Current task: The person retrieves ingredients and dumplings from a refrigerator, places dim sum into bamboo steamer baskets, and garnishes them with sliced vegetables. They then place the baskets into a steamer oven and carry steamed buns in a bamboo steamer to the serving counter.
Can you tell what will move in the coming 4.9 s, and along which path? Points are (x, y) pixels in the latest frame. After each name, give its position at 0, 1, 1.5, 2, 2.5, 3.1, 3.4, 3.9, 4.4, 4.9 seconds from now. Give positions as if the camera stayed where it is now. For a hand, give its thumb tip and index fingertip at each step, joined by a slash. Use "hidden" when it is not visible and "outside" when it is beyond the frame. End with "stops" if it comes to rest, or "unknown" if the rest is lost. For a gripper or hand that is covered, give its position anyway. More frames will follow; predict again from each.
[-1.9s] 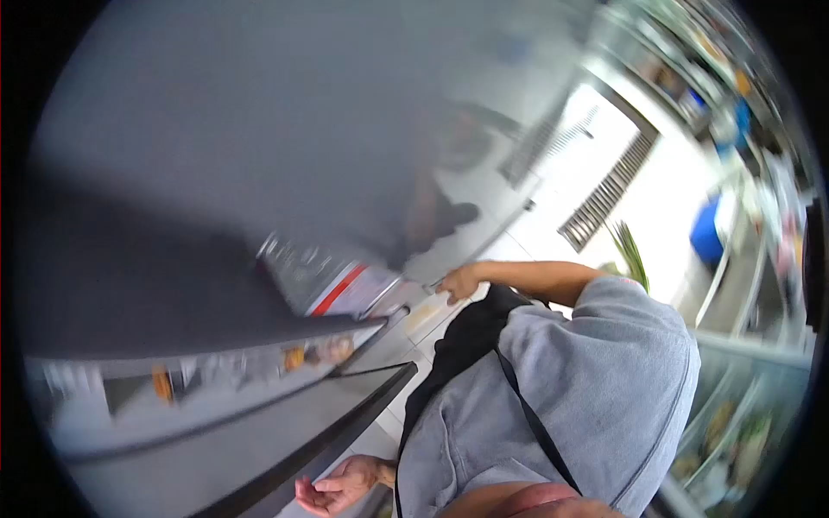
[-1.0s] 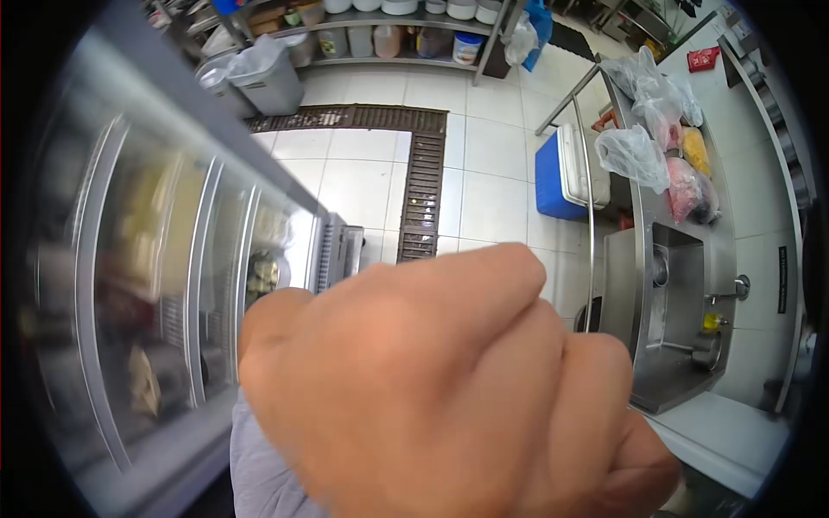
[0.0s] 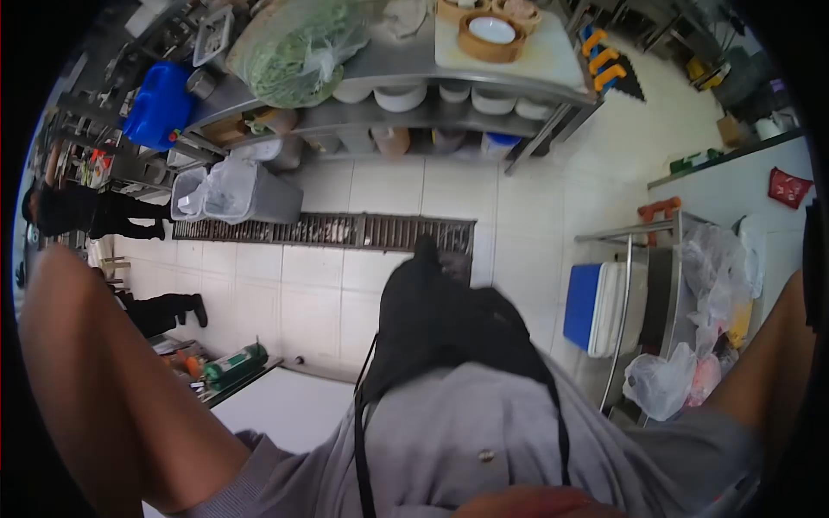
cluster of pink dumplings: (514, 8) (514, 8) (514, 8) (514, 8) (514, 8) (514, 8) (514, 8) (514, 8) (510, 8) outside

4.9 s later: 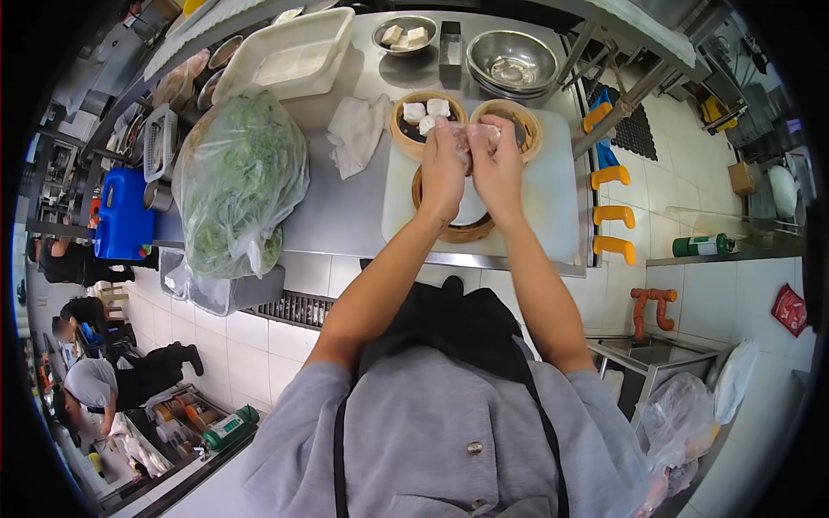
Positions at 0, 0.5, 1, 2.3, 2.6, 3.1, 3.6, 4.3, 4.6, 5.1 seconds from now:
cluster of pink dumplings: (471, 137) (482, 131) (480, 137) (506, 116) (509, 119) (490, 116) (509, 114) (506, 133) stops
white wiping cloth: (356, 133) (356, 133) (356, 133) (356, 133) (356, 133) (356, 133) (356, 133) (356, 133) (360, 121) (333, 157)
left hand: (441, 119)/(465, 128) (464, 98)/(467, 133) (476, 135)/(484, 117) (505, 130)/(493, 110) (500, 125)/(494, 107) (520, 78)/(502, 84) (519, 124)/(517, 108) (505, 143)/(500, 115) (375, 126)/(368, 116) (327, 212)/(324, 194)
right hand: (470, 128)/(482, 124) (499, 108)/(485, 121) (490, 148)/(487, 125) (517, 117)/(513, 104) (516, 117)/(512, 106) (507, 126)/(502, 100) (526, 115)/(522, 102) (522, 139)/(517, 114) (531, 133)/(534, 121) (352, 162)/(346, 150)

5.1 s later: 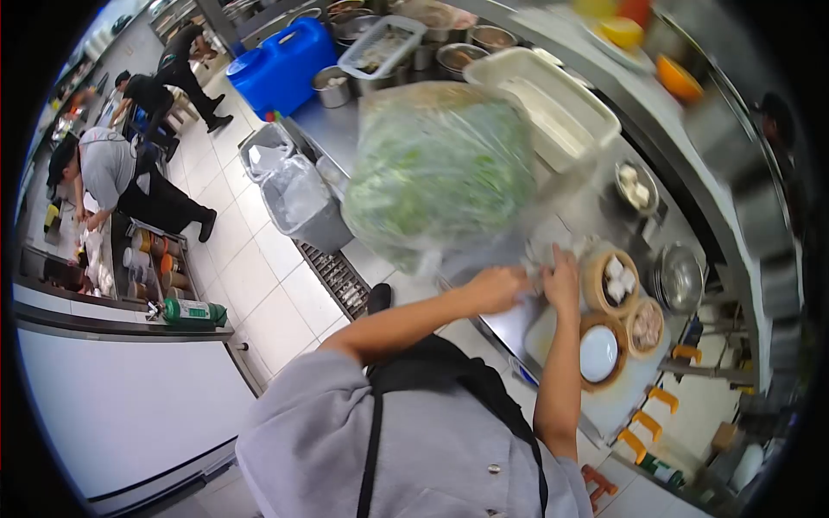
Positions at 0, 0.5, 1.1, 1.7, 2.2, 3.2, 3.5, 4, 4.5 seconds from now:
white perforated basket of wrapped shrimp: (382, 48) (382, 48) (385, 52) (415, 69) (386, 53) (390, 66) stops
white perforated basket of wrapped pink meat: (434, 17) (434, 17) (434, 17) (434, 17) (437, 19) (460, 32) (469, 37) (447, 29) (464, 42)
left hand: (522, 295)/(532, 281) (324, 131)/(324, 128) (328, 126)/(329, 125) (349, 47)/(348, 47) (355, 73)/(353, 77) (353, 71)/(348, 76) (416, 15)/(417, 13) (440, 30)/(440, 28) (436, 28)/(436, 26)
right hand: (555, 266)/(559, 253) (483, 102)/(493, 92) (402, 46)/(412, 54) (426, 53)/(438, 63) (465, 27)/(465, 33) (523, 25)/(525, 24) (527, 55)/(527, 55) (506, 80)/(507, 74) (526, 102)/(526, 97)

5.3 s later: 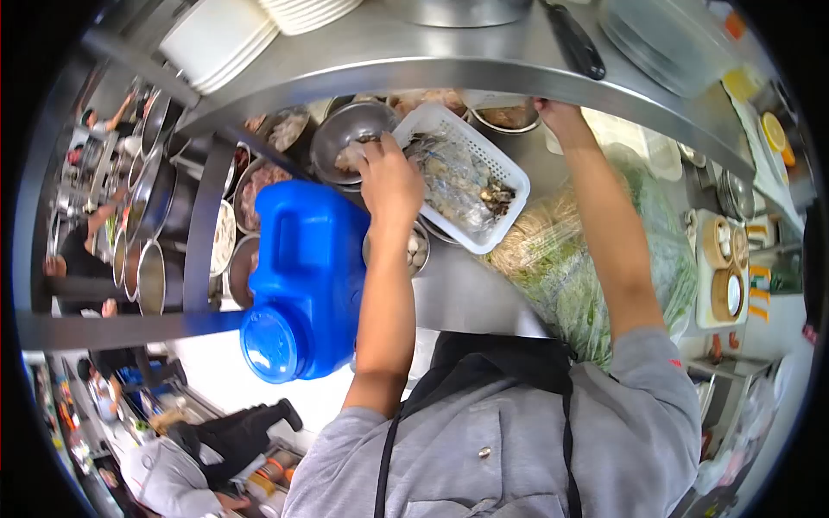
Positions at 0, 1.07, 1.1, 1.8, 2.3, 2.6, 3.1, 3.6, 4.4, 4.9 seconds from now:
white perforated basket of wrapped shrimp: (459, 177) (484, 145) (500, 139) (534, 87) (349, 119) (348, 120) hidden hidden (406, 139) (406, 139)
white perforated basket of wrapped pink meat: (499, 100) (436, 89) stops
small clear plastic food bag: hidden (451, 188) (451, 188) (451, 188) (451, 188) (451, 188) (448, 188) (479, 164) (720, 327) (760, 316)
portion of brown chicken feet: hidden (451, 188) (451, 188) (451, 188) (451, 188) (451, 188) (447, 190) (477, 171) (718, 329) (758, 317)
left hand: (408, 156)/(388, 136) (386, 113)/(382, 115) (387, 119)/(383, 121) (455, 235)/(449, 232) (463, 241)/(457, 238) (466, 243)/(460, 237) (465, 251)/(460, 246) (470, 254)/(464, 245) (730, 340)/(732, 328) (765, 310)/(762, 307)
right hand: (540, 70)/(539, 72) (520, 131)/(516, 117) (535, 120)/(532, 108) (556, 80)/(564, 74) (384, 111)/(397, 98) (381, 116)/(393, 101) (453, 188)/(465, 169) (487, 164)/(486, 151) (733, 329)/(735, 320) (750, 307)/(750, 305)

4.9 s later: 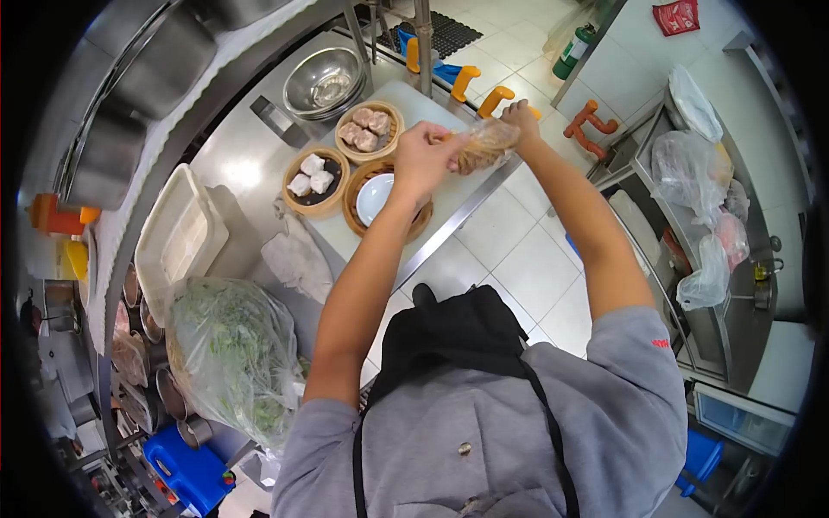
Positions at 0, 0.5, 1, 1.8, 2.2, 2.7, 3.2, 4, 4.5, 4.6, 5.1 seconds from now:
small clear plastic food bag: (482, 146) (474, 123) (457, 142) (457, 146) (464, 140) (460, 152) (461, 155) (381, 208) (373, 202) stops
portion of brown chicken feet: (479, 153) (474, 128) (459, 141) (458, 145) (463, 140) (459, 149) (461, 154) (381, 206) (379, 204) stops
large knife with orange handle: (525, 111) (610, 120) (518, 165) (573, 183) (588, 157) (507, 120) stops
left hand: (459, 143)/(449, 145) (458, 125)/(463, 127) (452, 171)/(448, 174) (451, 179)/(448, 183) (458, 166)/(455, 169) (470, 190)/(445, 169) (472, 178)/(443, 167) (376, 235)/(367, 232) (333, 233)/(330, 236) (329, 232)/(325, 235) (366, 232)/(354, 229)
right hand: (504, 128)/(506, 124) (644, 123)/(638, 110) (558, 184)/(547, 157) (611, 199)/(590, 174) (616, 161)/(599, 144) (519, 105)/(509, 100) (443, 134)/(449, 141) (412, 178)/(399, 175) (399, 156)/(392, 154) (393, 151)/(386, 148) (354, 182)/(346, 182)

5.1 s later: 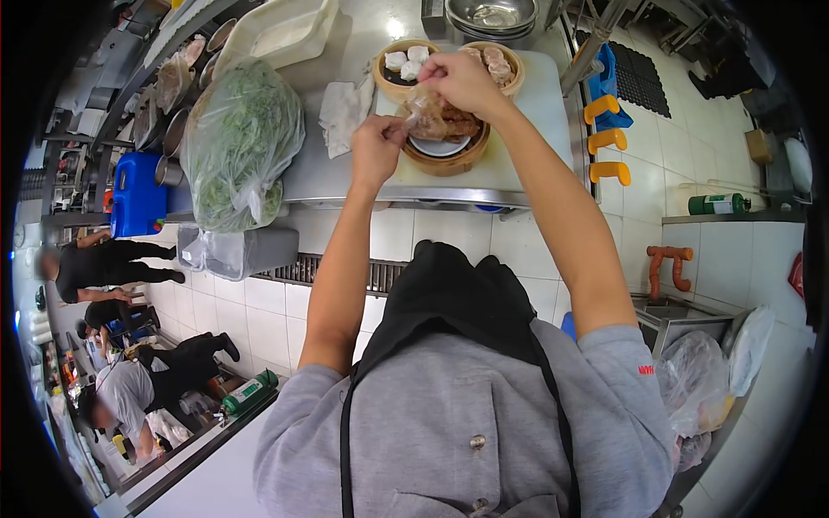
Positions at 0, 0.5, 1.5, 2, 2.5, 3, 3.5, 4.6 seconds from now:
small clear plastic food bag: (430, 114) (386, 115) (338, 104) (271, 274) (204, 281) (216, 266) stops
portion of brown chicken feet: (444, 122) (426, 121) (424, 123) (447, 121) (447, 121) (451, 128) stops
left hand: (404, 133)/(398, 122) (373, 127)/(373, 128) (307, 113)/(312, 103) (252, 280)/(253, 280) (190, 280)/(197, 275) (300, 298)/(302, 304) (287, 285)/(289, 288) (305, 304)/(308, 305)
right hand: (426, 86)/(422, 81) (425, 117)/(424, 92) (433, 143)/(424, 98) (465, 142)/(469, 136) (449, 139)/(461, 125) (456, 150)/(451, 139) (441, 148)/(435, 124) (329, 135)/(330, 124)

